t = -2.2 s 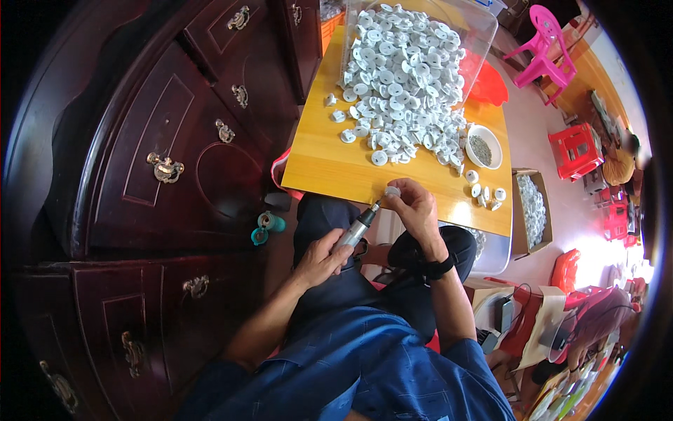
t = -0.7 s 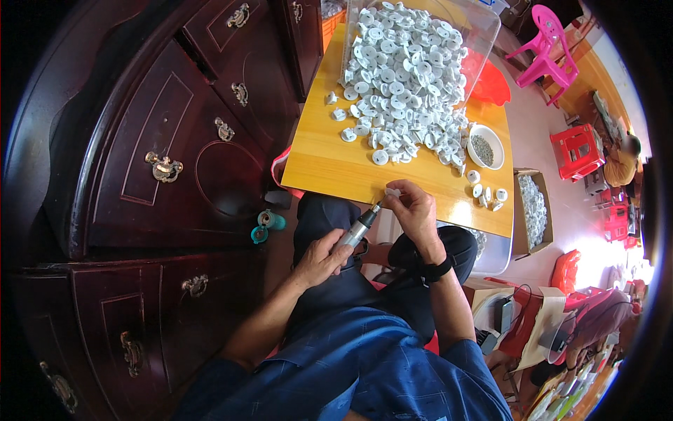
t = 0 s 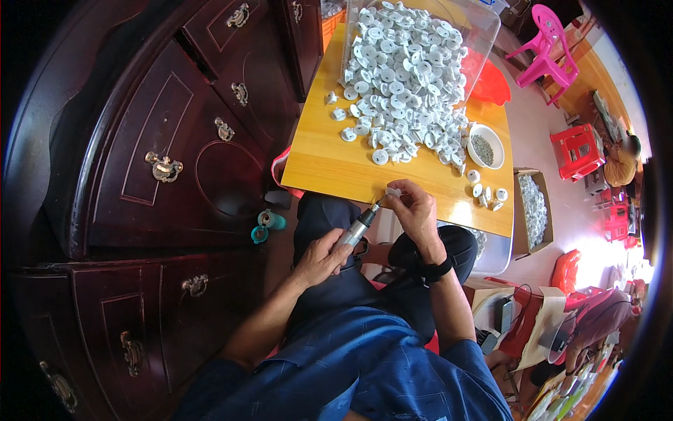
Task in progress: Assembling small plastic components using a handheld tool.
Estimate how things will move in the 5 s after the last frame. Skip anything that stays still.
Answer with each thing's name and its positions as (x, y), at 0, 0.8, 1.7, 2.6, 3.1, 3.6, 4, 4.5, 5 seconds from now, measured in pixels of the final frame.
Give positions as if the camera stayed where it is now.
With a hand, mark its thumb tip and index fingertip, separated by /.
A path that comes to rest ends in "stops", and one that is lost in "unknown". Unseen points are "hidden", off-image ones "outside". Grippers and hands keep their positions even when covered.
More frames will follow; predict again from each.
small white plastic knob: (393, 193) (394, 197) (397, 196) (454, 195) (482, 195) stops
small white plastic knob: hidden hidden hidden hidden (428, 170) (428, 184) stops
right hand: (390, 197)/(392, 189) (391, 197)/(391, 190) (393, 199)/(394, 193) (462, 190)/(474, 169) (417, 188)/(428, 161) (442, 181)/(448, 163) (489, 145)/(490, 141) (477, 151)/(480, 149) (484, 152)/(483, 151)

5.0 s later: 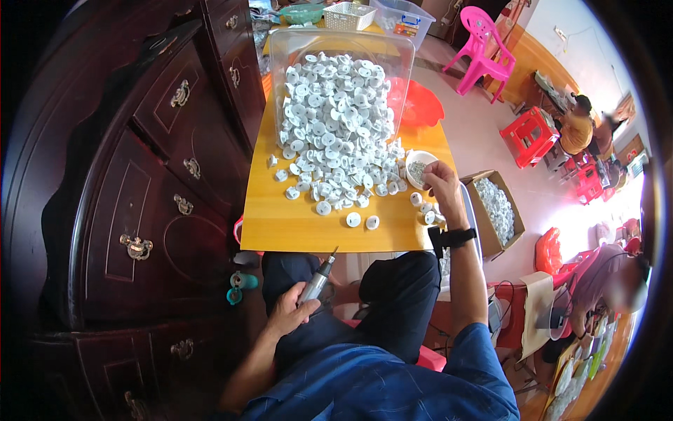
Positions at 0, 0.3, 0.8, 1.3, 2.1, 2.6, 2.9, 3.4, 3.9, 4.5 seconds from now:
small white plastic knob: (372, 222) (372, 222) (372, 222) (372, 222) (372, 222) (372, 222) (373, 222) (381, 221) (385, 221) (388, 222)
tiny metal screw: hidden (386, 214) (349, 250) (347, 252) (344, 251) (341, 244) stops
right hand: (426, 176)/(425, 175) (390, 214)/(388, 212) (355, 245)/(354, 244) (353, 243)/(352, 240) (350, 244)/(349, 239) (361, 237)/(362, 226) (378, 224)/(383, 212) (379, 224)/(379, 213) (382, 223)/(384, 216) (387, 221)/(389, 213)

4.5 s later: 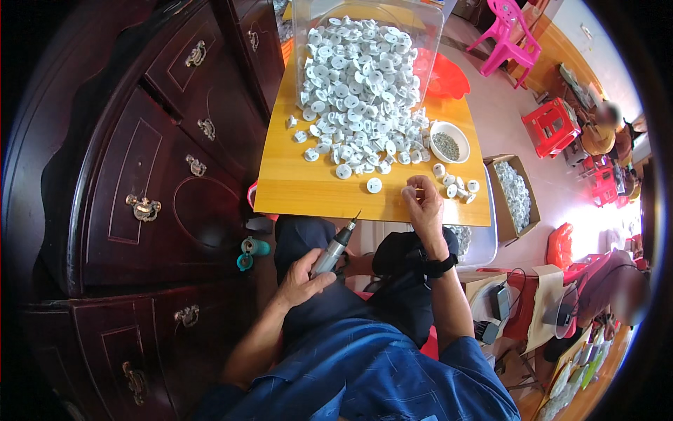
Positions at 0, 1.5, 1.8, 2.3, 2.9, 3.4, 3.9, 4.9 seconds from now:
small white plastic knob: (408, 192) (379, 213) (377, 214) (376, 215) (375, 218) (374, 220) (373, 221) (432, 190)
right hand: (407, 191)/(409, 183) (375, 213)/(377, 208) (374, 215)/(377, 208) (374, 218)/(376, 210) (374, 222)/(375, 214) (371, 223)/(373, 215) (369, 224)/(371, 217) (448, 164)/(448, 157)

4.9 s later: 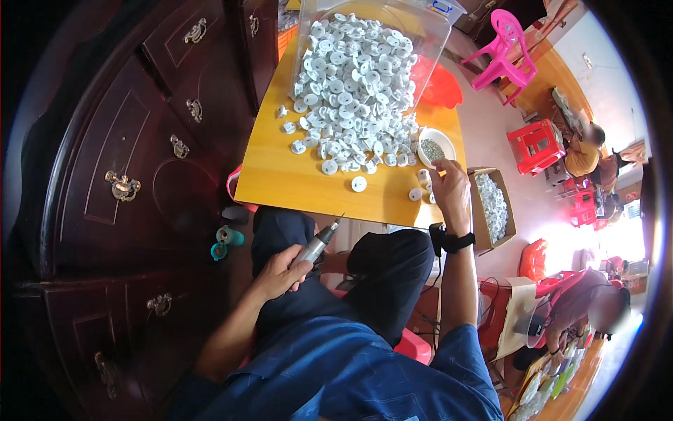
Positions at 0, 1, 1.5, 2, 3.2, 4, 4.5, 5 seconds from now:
tiny metal screw: hidden hidden hidden (347, 217) (347, 218) (340, 208) stops
right hand: (434, 170)/(434, 164) (431, 151)/(435, 150) (416, 168)/(414, 164) (354, 210)/(354, 208) (354, 213)/(354, 209) (363, 199)/(362, 191) (357, 189)/(365, 177) (356, 192)/(359, 183)

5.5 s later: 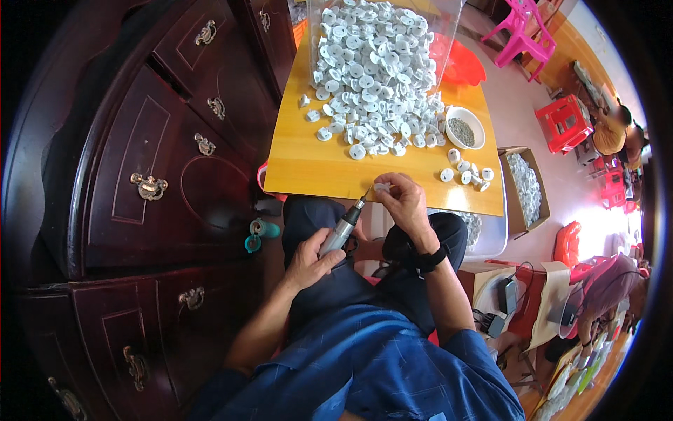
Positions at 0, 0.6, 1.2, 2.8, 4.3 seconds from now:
left hand: (344, 252)/(340, 238) (347, 255)/(343, 241) (347, 255)/(342, 240) (348, 255)/(342, 240) (336, 241)/(339, 245)

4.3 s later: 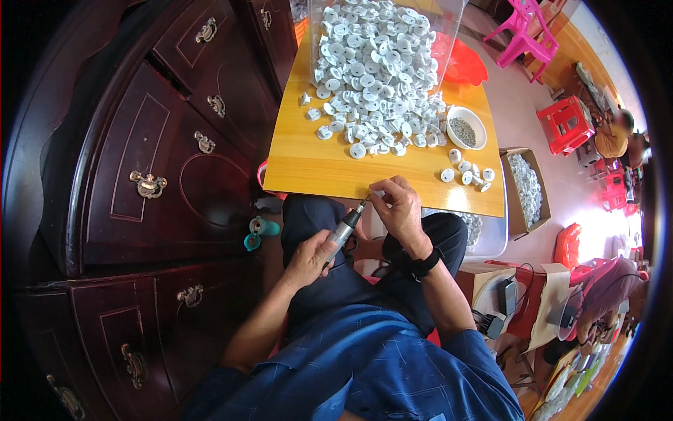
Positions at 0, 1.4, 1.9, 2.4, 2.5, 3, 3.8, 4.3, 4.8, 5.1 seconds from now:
small white plastic knob: (377, 194) (373, 192) (376, 188) (377, 186) (379, 187) (413, 170) stops
left hand: (335, 240)/(339, 244) (338, 244)/(338, 245) (339, 244)/(338, 247) (341, 244)/(338, 244) (341, 245)/(338, 244) (340, 246)/(337, 244) (341, 250)/(336, 247) stops
right hand: (373, 196)/(375, 188) (372, 195)/(374, 187) (374, 190)/(375, 183) (377, 189)/(376, 181) (379, 189)/(377, 180) (422, 170)/(421, 157) (460, 131)/(463, 129) (459, 134)/(462, 133) (463, 135)/(459, 133) (415, 179)/(414, 179)

